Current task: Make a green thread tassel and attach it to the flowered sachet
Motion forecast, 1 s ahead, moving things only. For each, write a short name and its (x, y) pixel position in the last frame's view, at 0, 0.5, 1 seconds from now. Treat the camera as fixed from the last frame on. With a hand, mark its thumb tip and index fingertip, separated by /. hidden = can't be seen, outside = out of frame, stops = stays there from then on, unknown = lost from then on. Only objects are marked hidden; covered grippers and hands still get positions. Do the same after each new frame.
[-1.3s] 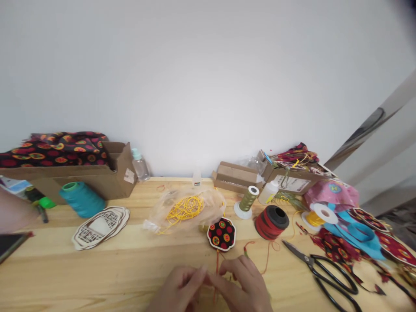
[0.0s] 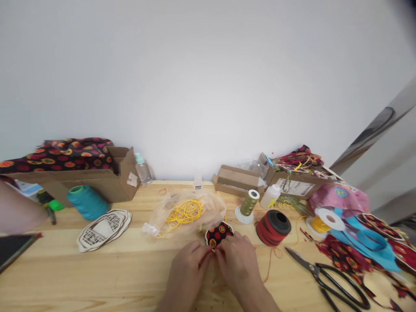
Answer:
left hand: (209, 251)/(212, 254) (211, 248)/(215, 245) (215, 248)/(220, 253)

